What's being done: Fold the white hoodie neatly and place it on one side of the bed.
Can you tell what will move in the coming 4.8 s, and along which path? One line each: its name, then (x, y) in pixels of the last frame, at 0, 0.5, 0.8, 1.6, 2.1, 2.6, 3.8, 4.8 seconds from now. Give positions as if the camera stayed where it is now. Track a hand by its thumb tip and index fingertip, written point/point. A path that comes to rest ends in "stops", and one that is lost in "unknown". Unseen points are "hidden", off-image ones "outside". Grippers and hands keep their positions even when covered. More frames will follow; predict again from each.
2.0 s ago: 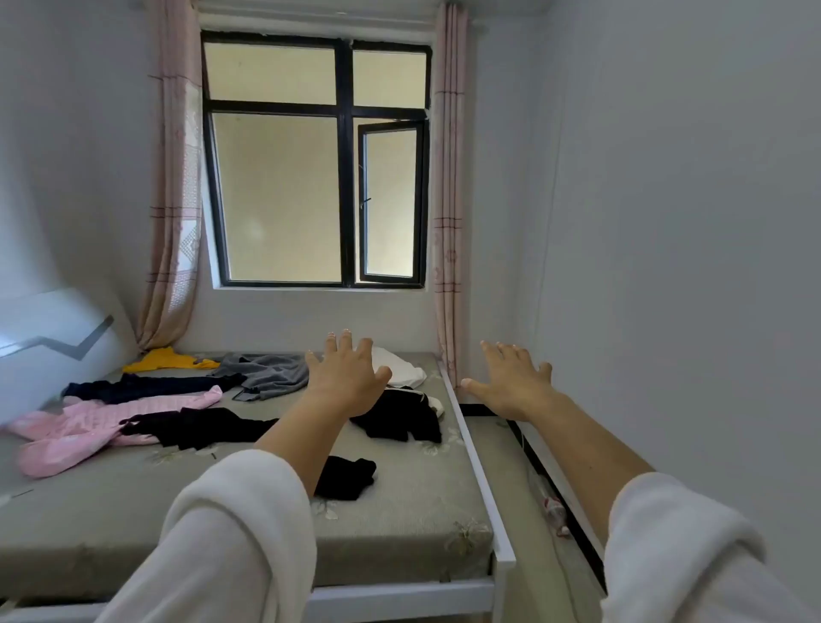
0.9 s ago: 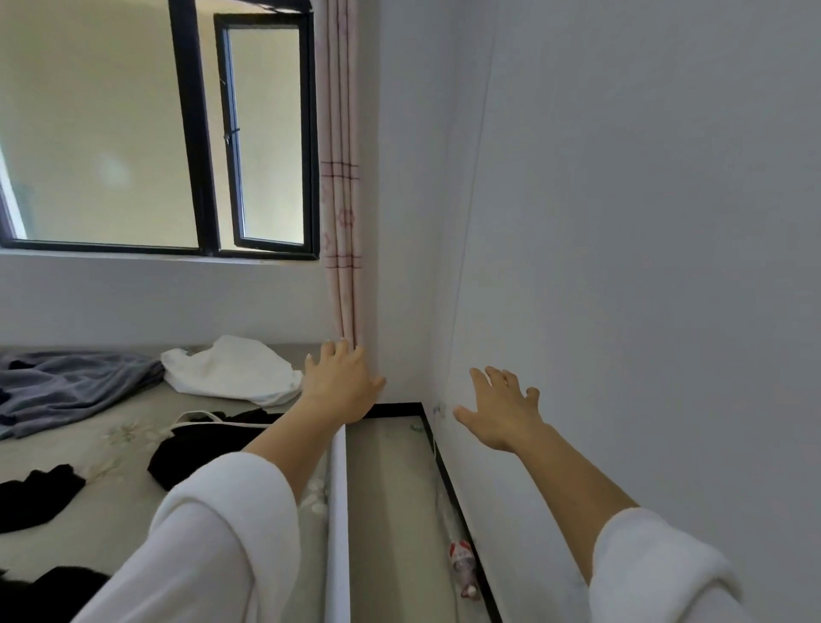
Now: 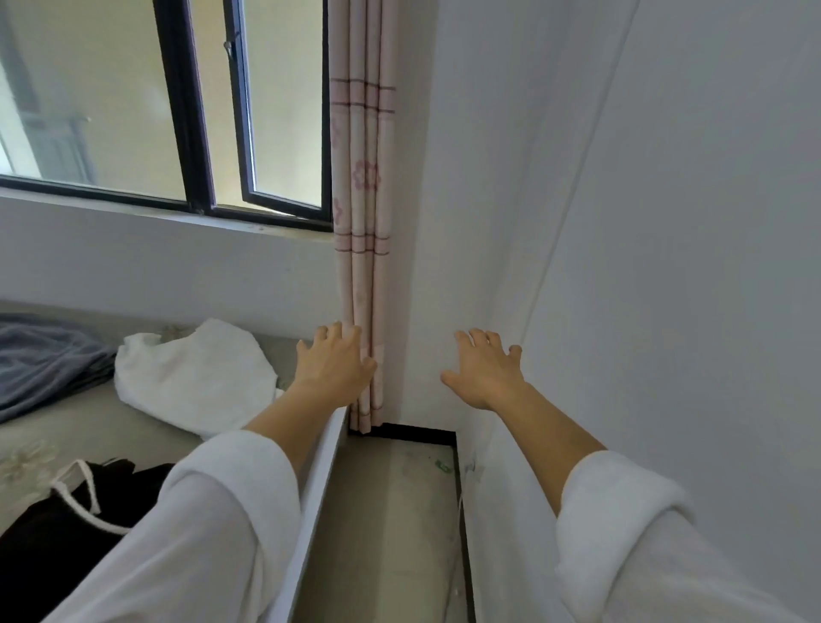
white sweatshirt: (199, 378) (199, 378) (199, 378) (199, 378) (213, 369) (254, 380) (258, 344) (187, 292)
left hand: (370, 354)/(357, 326) (317, 343)/(305, 337) (266, 353)/(255, 350) (227, 396)/(209, 397) (200, 413)/(193, 417) (243, 407)/(243, 417) (156, 335)/(154, 335) (28, 233)/(20, 244)
right hand: (444, 366)/(457, 327) (356, 340)/(360, 320) (300, 342)/(302, 328) (270, 364)/(267, 359) (253, 361)/(242, 353) (279, 368)/(285, 365) (260, 307)/(271, 302) (198, 219)/(208, 232)

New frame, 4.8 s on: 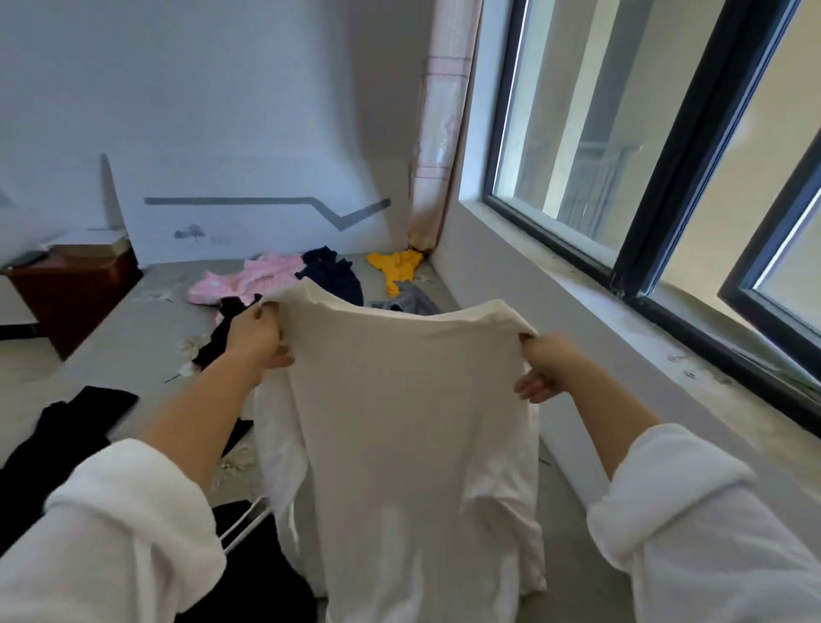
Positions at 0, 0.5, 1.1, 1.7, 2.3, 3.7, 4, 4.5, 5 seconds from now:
white sweatshirt: (404, 450) (400, 325) (393, 533) (392, 557) (398, 557) (408, 549) (397, 564) (398, 560) (405, 557)
left hand: (271, 299)/(281, 304) (249, 263)/(256, 233) outside outside outside outside outside outside outside
right hand: (522, 339)/(525, 366) (547, 297)/(527, 293) outside/(517, 610) outside (486, 551)/(509, 529) (455, 477)/(456, 454) (450, 589)/(434, 557) (468, 616)/(457, 575) outside

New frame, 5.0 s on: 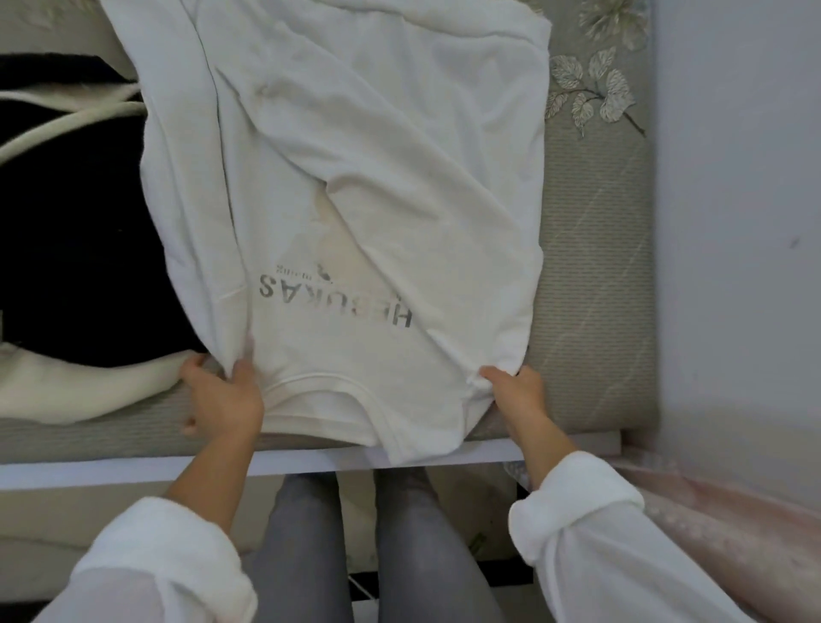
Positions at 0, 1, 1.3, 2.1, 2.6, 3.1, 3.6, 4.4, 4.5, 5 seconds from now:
white sweatshirt: (366, 212) (401, 253) (387, 245) (389, 247) (402, 253) (414, 253) (414, 257) (410, 249) stops
left hand: (242, 363)/(207, 362) (251, 235)/(209, 218) (209, 246)/(224, 213) (296, 317)/(330, 261) (316, 363)/(341, 293) (356, 366)/(374, 304) (365, 354)/(356, 316) (264, 507)/(323, 433) (254, 493)/(322, 432) (303, 476)/(316, 440)
right hand: (480, 369)/(488, 363) (319, 321)/(332, 270) (317, 264)/(324, 253) (422, 153)/(416, 141) (427, 153)/(439, 164) (508, 173)/(509, 174) (507, 235)/(536, 196) (497, 488)/(479, 425) (505, 483)/(480, 426) (504, 455)/(491, 417)

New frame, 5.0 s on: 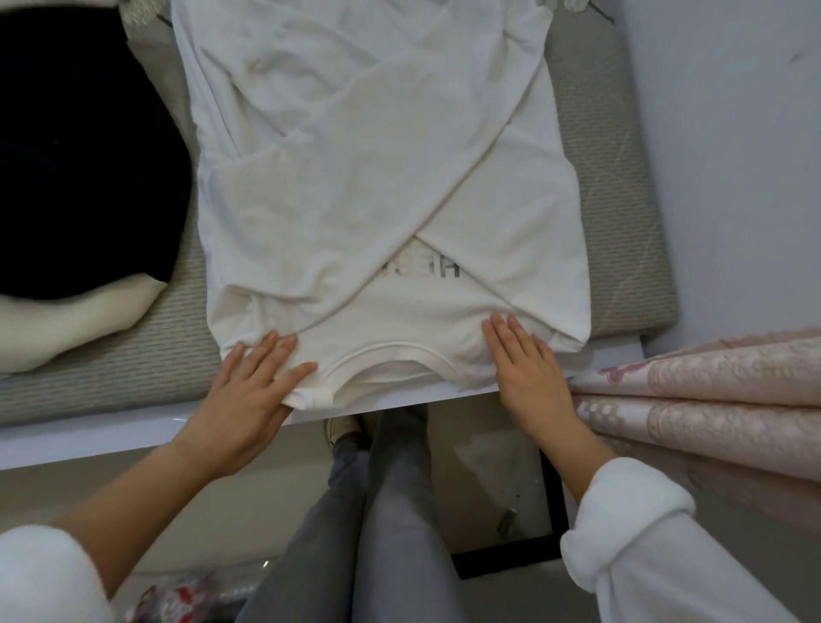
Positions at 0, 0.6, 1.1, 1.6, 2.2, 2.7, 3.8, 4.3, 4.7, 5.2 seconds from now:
white sweatshirt: (389, 180) (392, 179) (378, 230) (360, 175) (360, 149) (365, 141) (362, 105) (366, 111) (386, 135) (390, 163)
left hand: (291, 400)/(304, 370) (295, 391)/(284, 381) (262, 456)/(286, 444) (187, 220)/(224, 225) (218, 143)/(168, 128) (199, 173)/(165, 159) (309, 140)/(289, 108) (214, 208)/(238, 228) (184, 237)/(184, 239) (415, 222)/(399, 173)
right hand: (516, 364)/(496, 326) (507, 365)/(505, 358) (539, 435)/(531, 408) (552, 153)/(558, 149) (513, 88)/(525, 75) (532, 118)/(553, 105) (455, 135)/(458, 100) (525, 175)/(516, 202) (577, 211)/(577, 205) (574, 205)/(568, 199)

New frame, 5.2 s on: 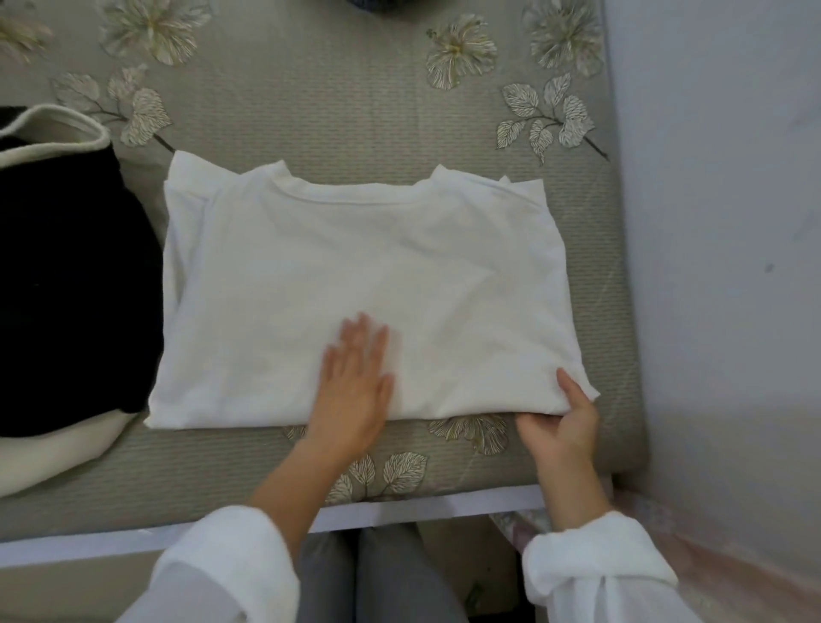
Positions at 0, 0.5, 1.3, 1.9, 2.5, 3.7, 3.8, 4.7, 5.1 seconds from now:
white sweatshirt: (369, 302) (281, 291) (261, 292) (265, 293) (270, 298) (276, 298) (283, 304) (351, 366) (353, 367)
left hand: (387, 369)/(375, 320) (264, 301)/(309, 299) (163, 317)/(170, 328) (169, 409)/(159, 428) (155, 417)/(158, 402) (207, 320)/(200, 294) (223, 364)/(238, 369) (292, 394)/(266, 356) (252, 409)/(219, 401)
right hand: (546, 368)/(543, 353) (335, 293)/(341, 275) (312, 414)/(331, 387) (350, 432)/(344, 415) (325, 420)/(343, 409) (341, 272)/(383, 256) (344, 284)/(362, 278) (386, 360)/(370, 324) (420, 314)/(456, 306)

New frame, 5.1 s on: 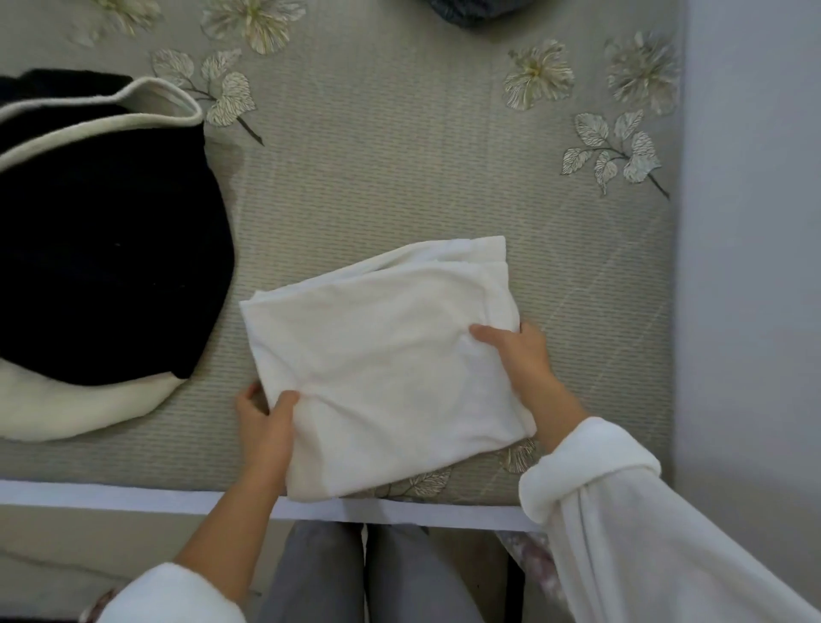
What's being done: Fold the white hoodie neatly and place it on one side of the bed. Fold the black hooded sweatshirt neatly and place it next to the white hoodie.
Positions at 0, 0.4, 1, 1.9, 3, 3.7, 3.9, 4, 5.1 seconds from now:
white sweatshirt: (391, 366) (426, 399) (635, 378) (566, 352) (566, 352) (566, 352) (566, 352) (566, 352) hidden
black hoodie with cream trim: (109, 251) (109, 251) (109, 251) (109, 251) (114, 260) outside outside outside (105, 76)
left hand: (294, 393)/(262, 380) (321, 383)/(327, 370) (656, 258)/(679, 224) (395, 405)/(410, 384) outside unknown
right hand: (468, 325)/(500, 322) (515, 414)/(517, 400) (659, 464)/(643, 450) (487, 422)/(505, 402) outside/(1, 241) unknown

